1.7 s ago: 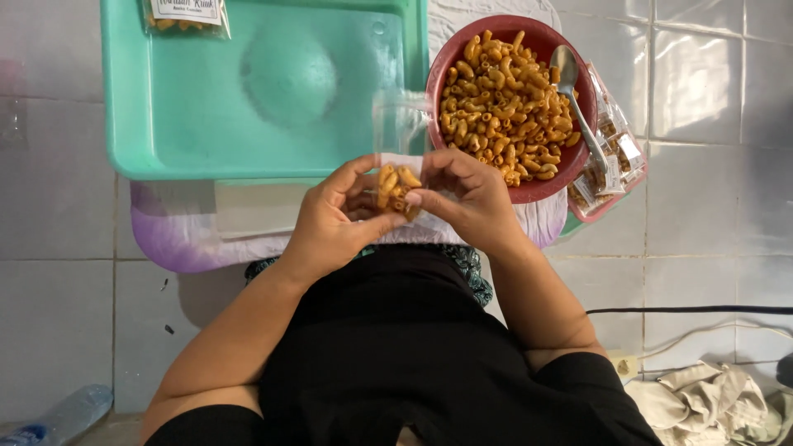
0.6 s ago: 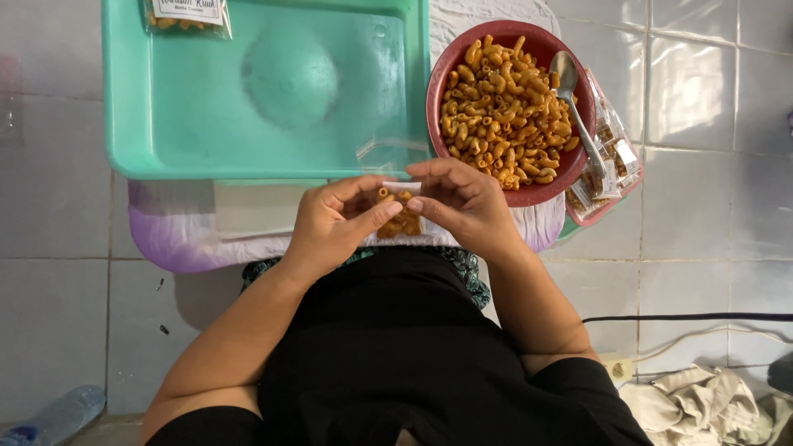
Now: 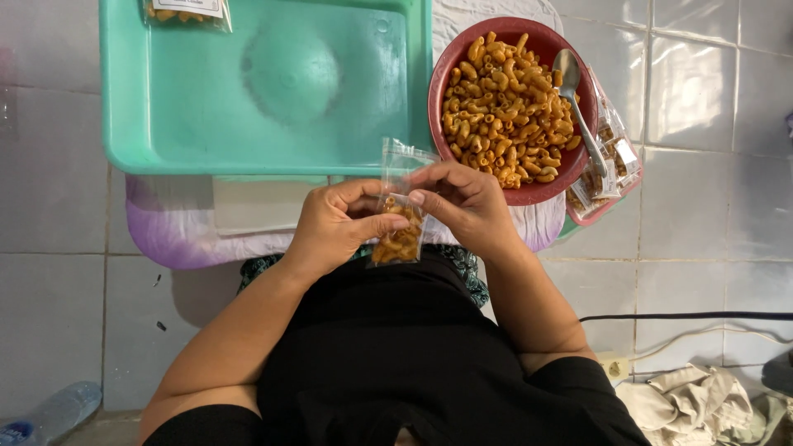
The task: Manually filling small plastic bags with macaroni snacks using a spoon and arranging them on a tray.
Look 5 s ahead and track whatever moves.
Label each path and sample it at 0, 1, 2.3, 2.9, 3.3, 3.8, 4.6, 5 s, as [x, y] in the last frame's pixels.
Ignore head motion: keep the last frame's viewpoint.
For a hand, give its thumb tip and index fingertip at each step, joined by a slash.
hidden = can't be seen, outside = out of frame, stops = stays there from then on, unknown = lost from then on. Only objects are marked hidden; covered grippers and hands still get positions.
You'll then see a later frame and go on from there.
labelled macaroni snack packet: [400, 221] [396, 218] [387, 225] [380, 222] [365, 222] [358, 196] [298, 126] outside
left hand: [404, 224]/[395, 193] [390, 209]/[393, 196] [377, 184]/[385, 180] [344, 168]/[372, 188] [362, 199]/[365, 154] [329, 182]/[347, 174] [298, 137]/[282, 115] [307, 156]/[276, 131]
right hand: [415, 198]/[416, 181] [409, 204]/[409, 184] [412, 189]/[410, 173] [408, 191]/[393, 200] [403, 213]/[374, 198] [372, 201]/[363, 150] [316, 136]/[318, 88] [303, 6]/outside

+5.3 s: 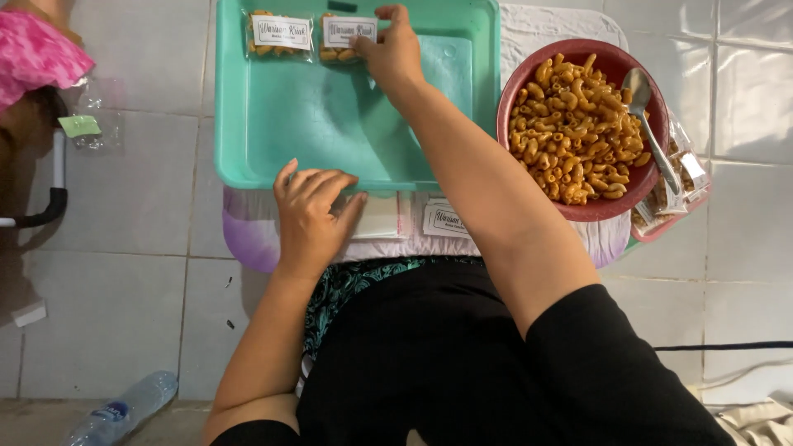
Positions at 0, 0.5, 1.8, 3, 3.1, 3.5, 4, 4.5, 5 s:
labelled macaroni snack packet: [348, 37] [345, 37] [348, 62] stops
small clear plastic bag: hidden hidden hidden [353, 234] [355, 240] [431, 219] [426, 224] [415, 211] [409, 195]
left hand: [363, 197]/[356, 185] [360, 196]/[354, 187] [345, 192]/[341, 180] [321, 216]/[324, 208] [311, 214]/[294, 199] [389, 272]/[410, 176] [404, 221]/[367, 160] [399, 219]/[361, 165] [401, 211]/[358, 168]
right hand: [358, 43]/[380, 13] [354, 42]/[378, 9] [356, 94]/[356, 80] [386, 252]/[384, 248] [404, 246]/[403, 242] [435, 234]/[432, 245] [497, 231]/[534, 185] [477, 216]/[501, 179] [467, 220]/[478, 197]

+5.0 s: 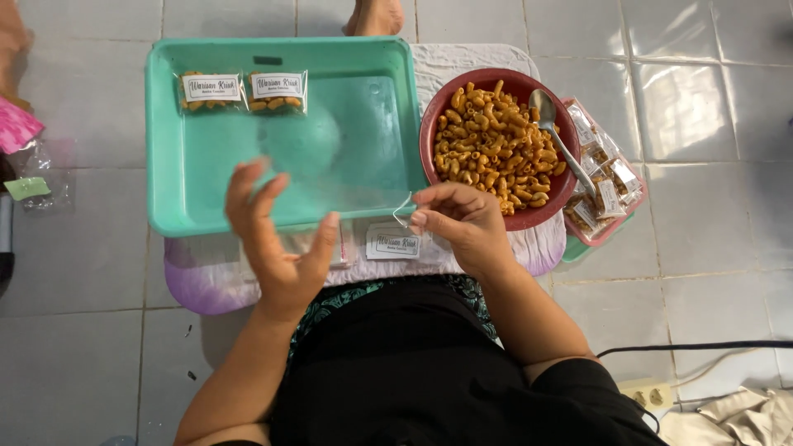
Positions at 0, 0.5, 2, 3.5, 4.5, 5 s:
small clear plastic bag: [353, 201] [410, 230] [425, 240] [434, 200] [429, 230] [431, 227]
left hand: [336, 211]/[286, 173] [404, 253]/[419, 213] [409, 254]/[406, 253] [430, 255]/[402, 171] [426, 240]/[429, 206] [428, 246]/[418, 222]
right hand: [409, 217]/[417, 196] [421, 231]/[414, 218] [409, 266]/[414, 247] [474, 237]/[429, 204] [429, 240]/[442, 233] [493, 209]/[499, 200]

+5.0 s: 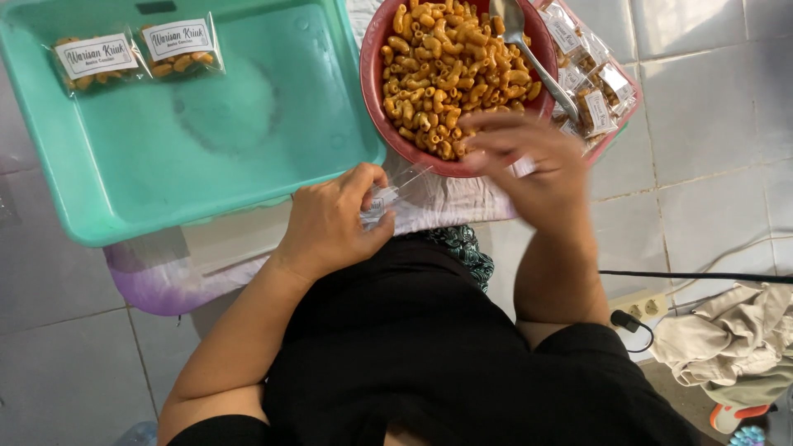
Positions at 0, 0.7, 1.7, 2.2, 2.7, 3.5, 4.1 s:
small clear plastic bag: [394, 190] [376, 189] [361, 166] [366, 188] [381, 170] [386, 190] [363, 217]
metal spoon: [533, 59] [535, 68] [600, 80] [543, 71] stops
left hand: [395, 212]/[379, 187] [372, 218]/[363, 190] [402, 226]/[349, 174] [399, 208]/[360, 181] [371, 184]/[361, 186] [381, 215]/[370, 198] [354, 200]/[354, 200]
right hand: [461, 161]/[467, 149] [560, 107]/[568, 96] [682, 124]/[668, 102] [601, 109]/[591, 98] [538, 149]/[490, 153] [373, 209]/[384, 203] [383, 225]/[382, 225]

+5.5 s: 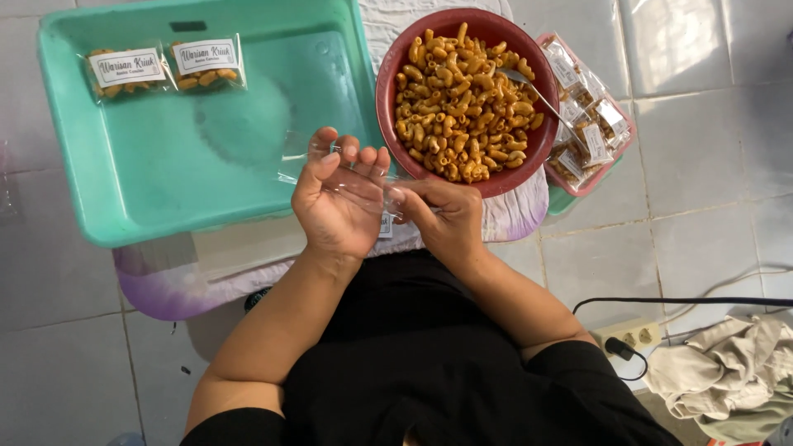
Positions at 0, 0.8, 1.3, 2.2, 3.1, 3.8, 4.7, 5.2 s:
small clear plastic bag: [344, 181] [359, 180] [330, 180] [325, 184] [320, 182] [323, 184] [332, 177] [340, 183]
metal spoon: [541, 98] [541, 98] [541, 98] [524, 119] [595, 151] [568, 151] [551, 177] [482, 198]
left hand: [331, 154]/[328, 135] [329, 152]/[325, 138] [300, 160]/[291, 147] [287, 159]/[285, 146] [291, 163]/[285, 149] [290, 164]/[289, 149] [305, 161]/[298, 145] [313, 158]/[307, 143]
right hand: [389, 194]/[388, 189] [418, 198]/[426, 181] [555, 161]/[573, 120] [565, 147]/[549, 140] [681, 146]/[676, 130] [649, 151]/[635, 133] [656, 175]/[641, 157] [577, 192]/[559, 176]

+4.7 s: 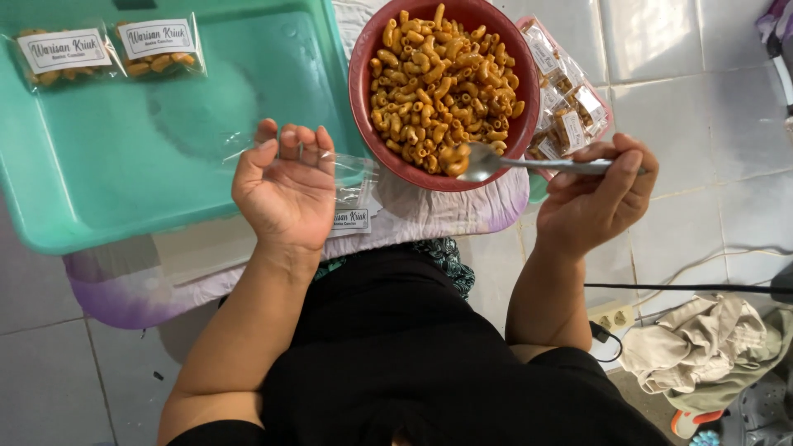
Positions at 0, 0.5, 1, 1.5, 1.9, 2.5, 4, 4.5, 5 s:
small clear plastic bag: [304, 162] [312, 169] [336, 172] [367, 152] [386, 198] [399, 193] [379, 200] [382, 186] [396, 150]
metal spoon: [535, 164] [468, 185] [416, 174] [441, 133] [393, 197] [418, 182] [553, 95] [407, 209] [451, 157]
left hand: [273, 145]/[265, 127] [282, 141]/[275, 124] [310, 151]/[301, 123] [252, 179]/[356, 100] [364, 266]/[413, 171] [391, 227]/[430, 193] [381, 228]/[433, 181] [374, 226]/[416, 147] [374, 197]/[410, 157]
right hand: [638, 162]/[624, 144] [562, 180]/[544, 163] [487, 166]/[471, 150] [495, 121]/[508, 72] [430, 229]/[412, 209] [449, 210]/[444, 178] outside/[786, 30] [402, 210]/[391, 198] [436, 153]/[404, 145]

